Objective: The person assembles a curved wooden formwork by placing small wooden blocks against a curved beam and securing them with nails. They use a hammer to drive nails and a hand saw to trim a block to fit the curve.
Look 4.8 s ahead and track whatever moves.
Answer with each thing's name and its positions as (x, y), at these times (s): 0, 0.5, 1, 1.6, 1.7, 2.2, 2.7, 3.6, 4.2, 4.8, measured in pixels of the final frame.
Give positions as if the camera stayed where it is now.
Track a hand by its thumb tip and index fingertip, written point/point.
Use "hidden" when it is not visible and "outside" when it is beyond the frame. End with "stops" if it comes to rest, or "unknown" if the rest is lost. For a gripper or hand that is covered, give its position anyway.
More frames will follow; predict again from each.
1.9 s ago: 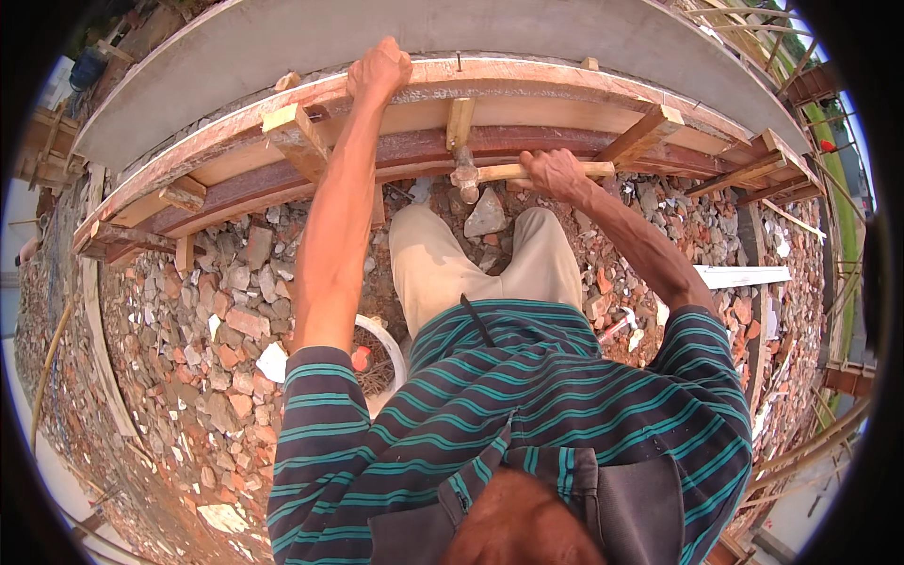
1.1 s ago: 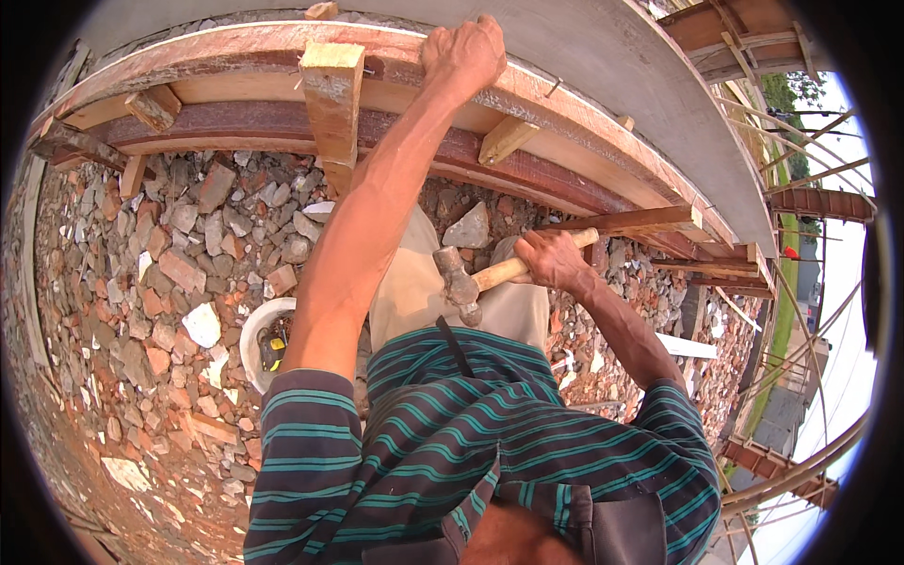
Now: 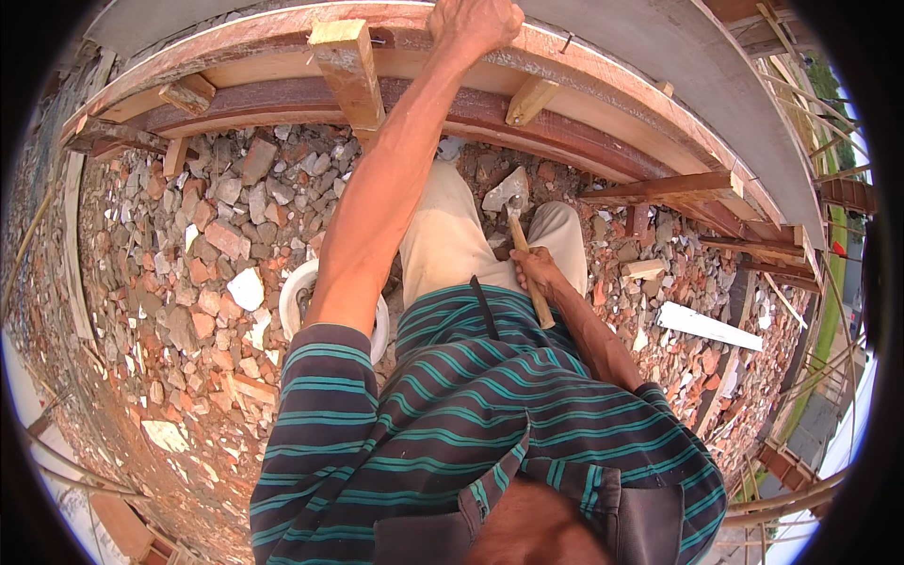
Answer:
wooden-handled ball-peen hammer: (523, 254) (602, 182) (633, 62) (635, 71) (676, 53) (631, 81) (657, 54) (571, 297) hidden hidden
red-handled claw hammer: (603, 340) (603, 340) (603, 340) (603, 340) (603, 340) (603, 340) (603, 340) (603, 340) (593, 333) (613, 257)
left hand: (507, 6)/(494, 14) (507, 4)/(485, 15) (490, 9)/(474, 23) (507, 9)/(488, 22) (503, 12)/(484, 23) (505, 20)/(484, 30) (506, 3)/(482, 14) outside outside (494, 0)/(473, 2)
right hand: (511, 251)/(519, 265) (598, 216)/(591, 226) (629, 76)/(653, 101) (637, 93)/(656, 118) (681, 81)/(686, 117) (624, 112)/(638, 130) (648, 76)/(657, 94) (548, 320)/(557, 318) (571, 333)/(567, 337) (577, 274)/(583, 261)

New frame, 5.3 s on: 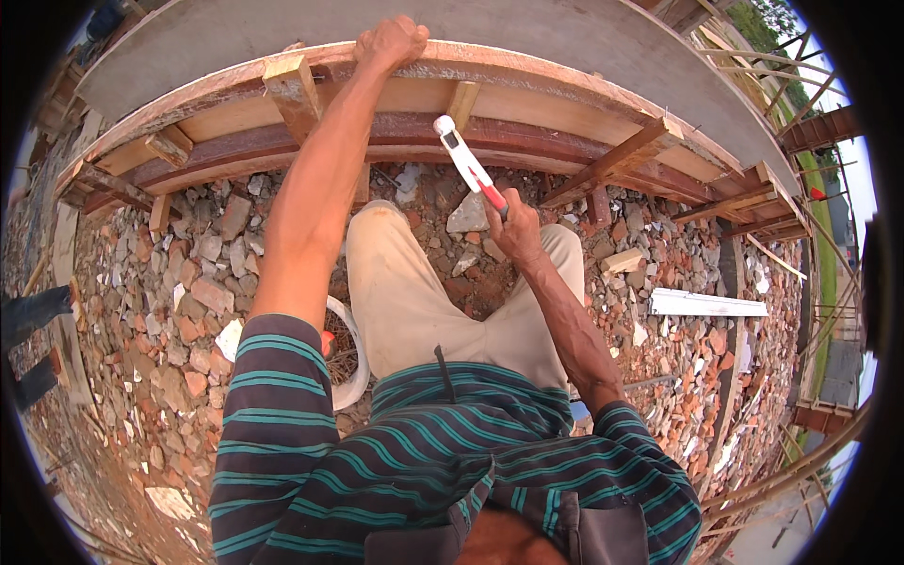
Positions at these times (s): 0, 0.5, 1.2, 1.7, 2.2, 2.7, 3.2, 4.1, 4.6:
red-handled claw hammer: (477, 177) (490, 173) (534, 200) (491, 214) (651, 305) (579, 362) (572, 367) stops
left hand: (415, 33)/(403, 35) (429, 36)/(417, 41) (404, 33)/(390, 46) (395, 32)/(376, 45) (386, 27)/(362, 36) (382, 23)/(359, 33) (395, 26)/(376, 34) (426, 293)/(405, 266) outside
right hand: (484, 208)/(500, 205) (499, 205)/(508, 207) (496, 214)/(505, 218) (468, 246)/(478, 246) (613, 296)/(611, 299) (539, 369)/(551, 369) (528, 349)/(535, 348) (607, 398)/(603, 402) (682, 460)/(696, 433)

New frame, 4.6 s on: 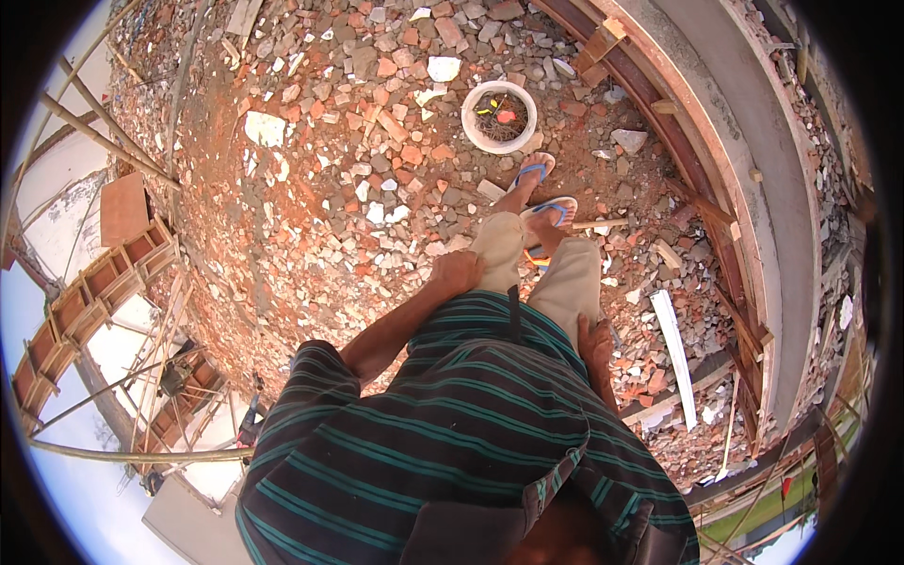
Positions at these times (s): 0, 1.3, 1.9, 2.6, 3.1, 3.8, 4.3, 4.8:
short reddish wooden block: (391, 127) (391, 127) (391, 123) (288, 164) (322, 263) (534, 380) (561, 402) (551, 377)
left hand: (486, 263)/(469, 265) (390, 301)/(385, 288) (387, 303)/(376, 308) (370, 258)/(371, 249) (330, 205)/(362, 190) (550, 323)/(567, 299) (557, 366)/(577, 344) (500, 285)/(485, 262)
right hand: (585, 316)/(598, 324) (433, 271)/(453, 279) (406, 138)/(419, 123) (340, 145)/(323, 158) (377, 233)/(356, 213) (514, 338)/(566, 345) (561, 367)/(586, 359) (538, 360)/(552, 363)

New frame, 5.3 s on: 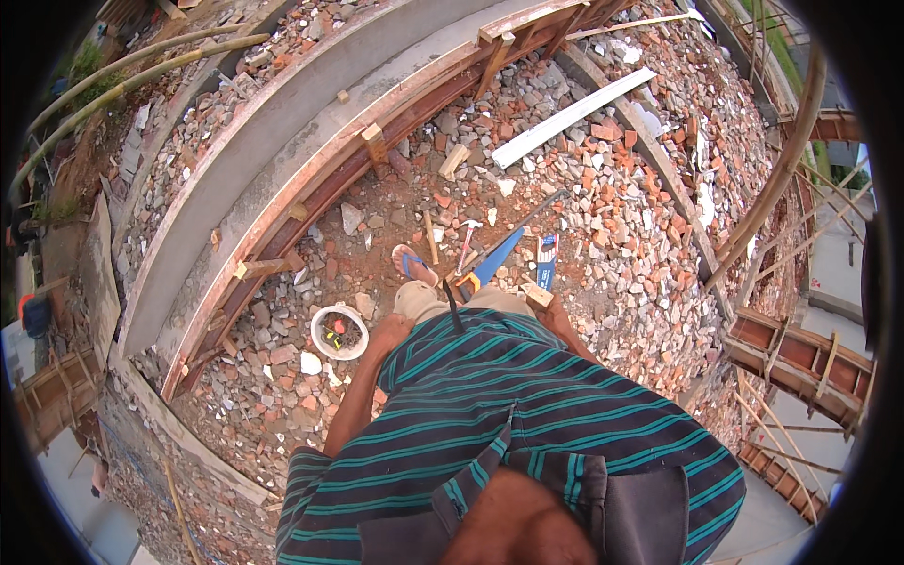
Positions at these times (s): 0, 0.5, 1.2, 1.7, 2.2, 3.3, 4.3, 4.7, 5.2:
short reddish wooden block: (537, 297) (571, 232) (533, 87) (461, 79) (411, 111) (398, 116) (415, 130) (412, 132) (407, 141)
left hand: (411, 321)/(403, 331) (426, 303)/(421, 305) (516, 232)/(515, 250) (501, 226)/(497, 239) (418, 111)/(395, 99) (403, 120)/(382, 89) (406, 104)/(385, 87) (396, 171)/(390, 168) (342, 344)/(340, 336)
right hand: (532, 303)/(546, 293) (568, 252)/(577, 235) (535, 119)/(536, 108) (458, 109)/(466, 101) (409, 128)/(416, 117) (410, 121)/(402, 129) (403, 107)/(385, 85) (403, 100)/(389, 89) (405, 100)/(391, 90)

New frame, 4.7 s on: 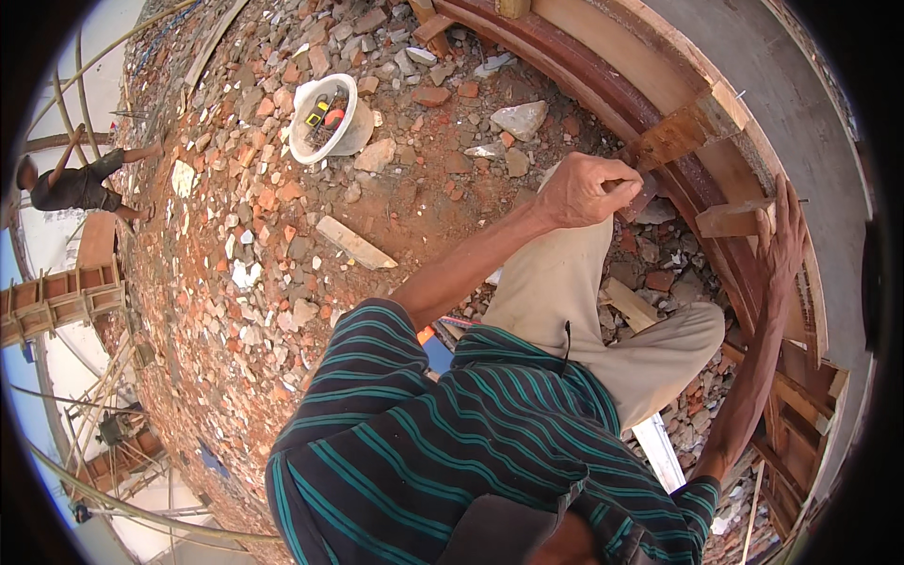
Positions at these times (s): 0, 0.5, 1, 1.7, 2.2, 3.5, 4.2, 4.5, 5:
short reddish wooden block: (734, 219) (734, 222) (728, 211) (730, 215) (731, 210) (743, 206) (667, 209) (668, 240) (721, 210)
white plastic bucket of nails: (328, 119) (321, 123) (341, 125) (396, 124) (456, 188) (492, 210) stops
dark green pencil: hidden hidden hidden (417, 117) hidden (774, 142) (670, 167) (664, 178) (750, 220)
left hand: (624, 183)/(629, 171) (317, 136)/(333, 132) (343, 148)/(356, 139) (413, 152)/(423, 148) (481, 229)/(492, 231) (754, 191)/(757, 188) (662, 215)/(660, 225) (656, 229)/(652, 233) (716, 242)/(720, 231)
right hand: (760, 207)/(779, 176) (766, 210)/(783, 179) (758, 202)/(779, 173) (755, 195)/(775, 167) (744, 187)/(771, 161) (734, 187)/(800, 189) (694, 219)/(672, 195) (675, 249)/(677, 212) (741, 241)/(752, 222)

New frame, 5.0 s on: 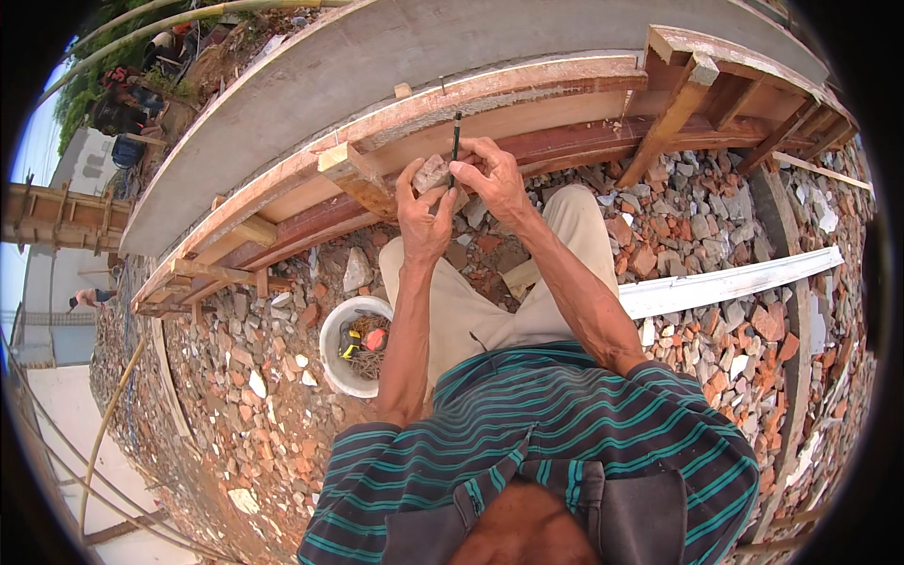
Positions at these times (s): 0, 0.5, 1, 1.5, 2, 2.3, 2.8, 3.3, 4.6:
short reddish wooden block: (431, 179) (441, 168) (437, 170) (452, 152) (451, 152) (451, 157) (456, 153) (458, 149) (465, 159)
dark green pencil: (455, 147) (505, 225) (459, 222) (455, 216) (453, 220) (453, 224) (508, 194) (499, 130) hidden
left hand: (456, 193)/(451, 184) (432, 164)/(416, 190) (425, 144)/(416, 151) (438, 123)/(432, 109) (441, 109)/(438, 99) (444, 110)/(440, 99) (432, 108)/(437, 99) (431, 107)/(439, 99) (443, 107)/(446, 102)
right hand: (458, 170)/(454, 148) (496, 172)/(488, 188) (470, 178)/(465, 181) (472, 173)/(463, 173) (474, 179)/(463, 177) (473, 178)/(464, 179) (528, 164)/(506, 170) (490, 116)/(482, 119) (486, 115)/(478, 113)

